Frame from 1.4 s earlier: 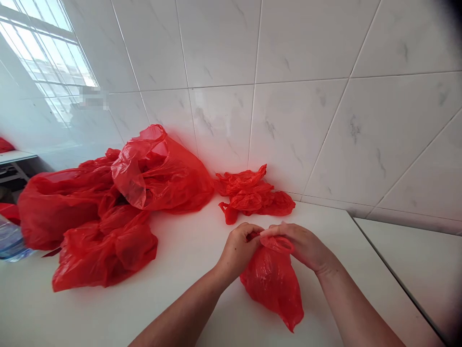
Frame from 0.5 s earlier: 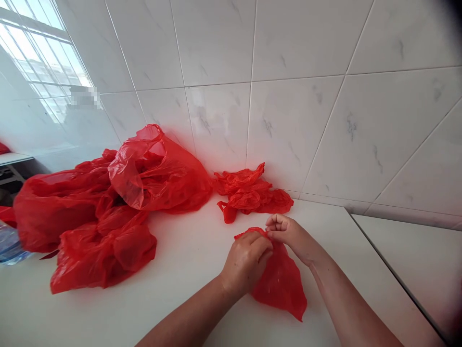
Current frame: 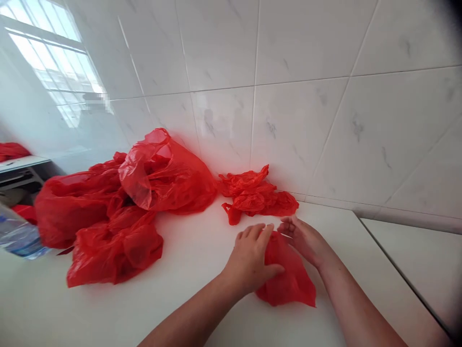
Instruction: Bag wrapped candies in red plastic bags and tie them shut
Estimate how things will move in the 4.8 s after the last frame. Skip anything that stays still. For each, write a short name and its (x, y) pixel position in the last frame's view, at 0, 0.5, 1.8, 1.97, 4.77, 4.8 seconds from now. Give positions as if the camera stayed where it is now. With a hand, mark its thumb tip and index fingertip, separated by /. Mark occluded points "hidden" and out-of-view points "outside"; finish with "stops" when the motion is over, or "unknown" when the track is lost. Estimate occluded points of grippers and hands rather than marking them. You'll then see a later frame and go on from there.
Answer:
small red plastic bag: (286, 274) (234, 253) hidden hidden hidden hidden
left hand: (279, 270)/(277, 233) (218, 238)/(238, 227) (212, 247)/(218, 237) (243, 259)/(250, 242) (273, 243)/(277, 228) (266, 234)/(267, 218)
right hand: (292, 218)/(284, 222) (282, 231)/(283, 226) (288, 246)/(289, 246) (326, 303)/(319, 297) unknown

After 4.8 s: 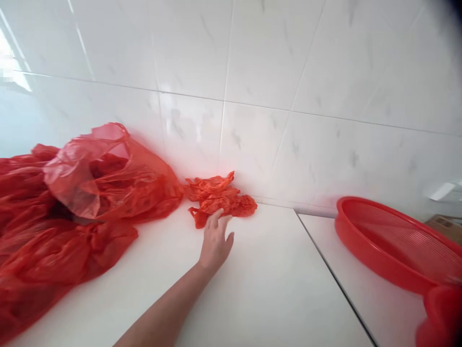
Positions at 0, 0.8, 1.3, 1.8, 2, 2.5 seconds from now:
small red plastic bag: hidden (197, 199) (245, 257) (240, 253) (244, 248) (237, 260)
dark red wrapped candy: hidden hidden (258, 275) (268, 273) (272, 273) hidden
left hand: (229, 234)/(231, 219) (193, 202)/(191, 207) (208, 275)/(222, 265) (217, 274)/(223, 275) (216, 267)/(213, 268) (213, 241)/(213, 248)

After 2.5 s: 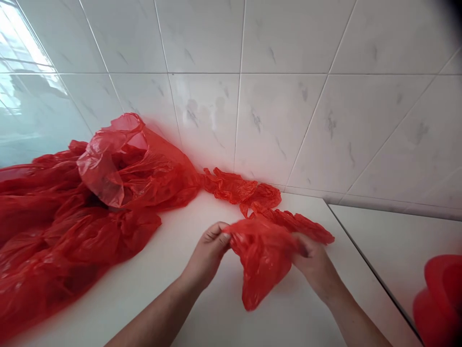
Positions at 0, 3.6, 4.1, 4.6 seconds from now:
small red plastic bag: (261, 255) (267, 264) (268, 264) (270, 262)
left hand: (234, 234)/(234, 241) (242, 252)/(238, 249) (243, 251)/(239, 248) (238, 243)/(234, 253)

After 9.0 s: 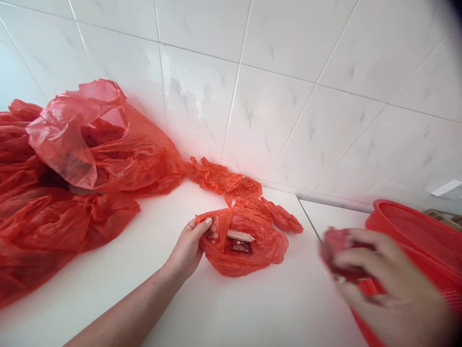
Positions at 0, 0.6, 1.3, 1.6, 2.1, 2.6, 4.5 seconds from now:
small red plastic bag: (243, 242) (240, 239) (246, 219) (258, 223) (256, 242) (253, 242) hidden
handful of red candy packets: (339, 253) (226, 229) hidden hidden hidden hidden hidden
left hand: (213, 218)/(213, 229) (210, 214)/(207, 218) (207, 168)/(204, 167) (238, 184)/(241, 183) (261, 228)/(264, 210) (250, 214)/(246, 219) unknown
right hand: (340, 277)/(338, 267) (285, 230)/(282, 222) (324, 209)/(320, 207) (315, 187)/(311, 191) (251, 216)/(257, 220) (260, 219)/(249, 206) (263, 217)/(265, 208)

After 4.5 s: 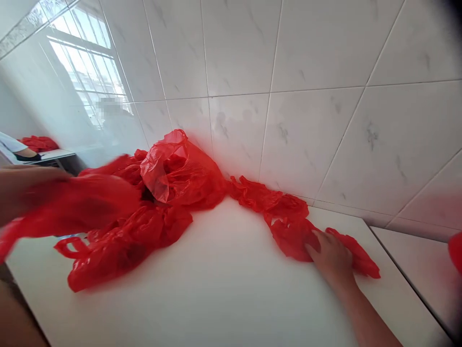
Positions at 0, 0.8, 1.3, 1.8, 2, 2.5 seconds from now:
small red plastic bag: (292, 236) (291, 240) (265, 256) (279, 259) (282, 255) (286, 260)
right hand: (310, 243)/(314, 231) (313, 243)/(313, 245) (281, 291)/(279, 272) (293, 274)/(286, 257) (315, 263)/(313, 259) (314, 264)/(322, 246)

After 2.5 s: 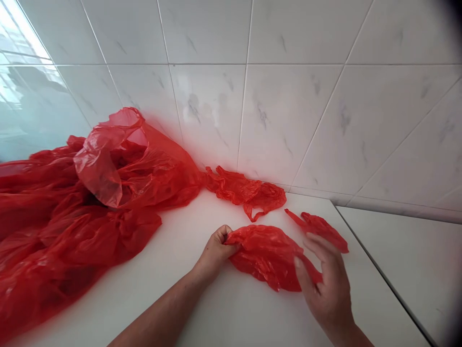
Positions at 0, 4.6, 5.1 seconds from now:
small red plastic bag: (269, 256) (253, 261) (261, 264)
left hand: (244, 243)/(230, 242) (221, 240)/(219, 235) (225, 239)/(221, 238)

